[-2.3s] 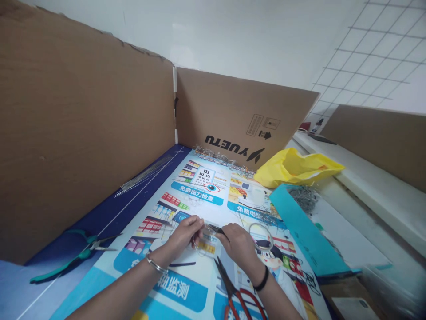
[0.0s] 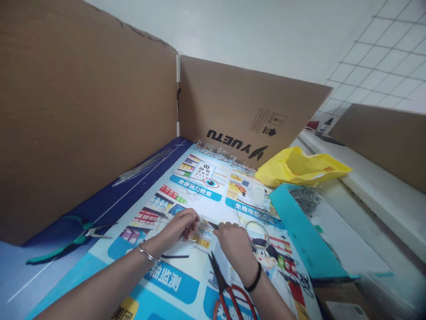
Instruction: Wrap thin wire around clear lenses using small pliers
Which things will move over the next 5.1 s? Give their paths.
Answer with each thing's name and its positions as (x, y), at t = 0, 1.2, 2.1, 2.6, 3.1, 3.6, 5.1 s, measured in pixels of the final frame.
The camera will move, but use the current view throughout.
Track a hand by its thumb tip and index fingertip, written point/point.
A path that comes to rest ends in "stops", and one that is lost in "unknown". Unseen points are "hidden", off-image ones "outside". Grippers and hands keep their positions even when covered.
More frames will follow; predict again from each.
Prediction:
left hand: (197, 216)/(199, 222) (197, 216)/(199, 224) (200, 217)/(196, 225) (201, 218)/(202, 225) (203, 221)/(201, 231) (199, 218)/(197, 224) (197, 223)/(195, 230)
right hand: (217, 232)/(222, 234) (214, 231)/(220, 232) (219, 224)/(224, 226) (212, 226)/(216, 236) (209, 227)/(210, 237) (212, 227)/(214, 238) (209, 234)/(214, 234)

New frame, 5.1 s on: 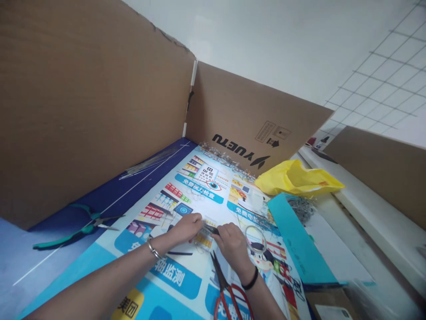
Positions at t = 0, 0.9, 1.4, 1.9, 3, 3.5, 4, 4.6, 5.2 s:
left hand: (202, 223)/(199, 230) (209, 218)/(203, 227) (211, 224)/(206, 228) (206, 224)/(202, 227) (206, 221)/(203, 226) (205, 224)/(205, 228) (206, 224)/(204, 228) (202, 217)/(200, 221) (206, 223)/(205, 226)

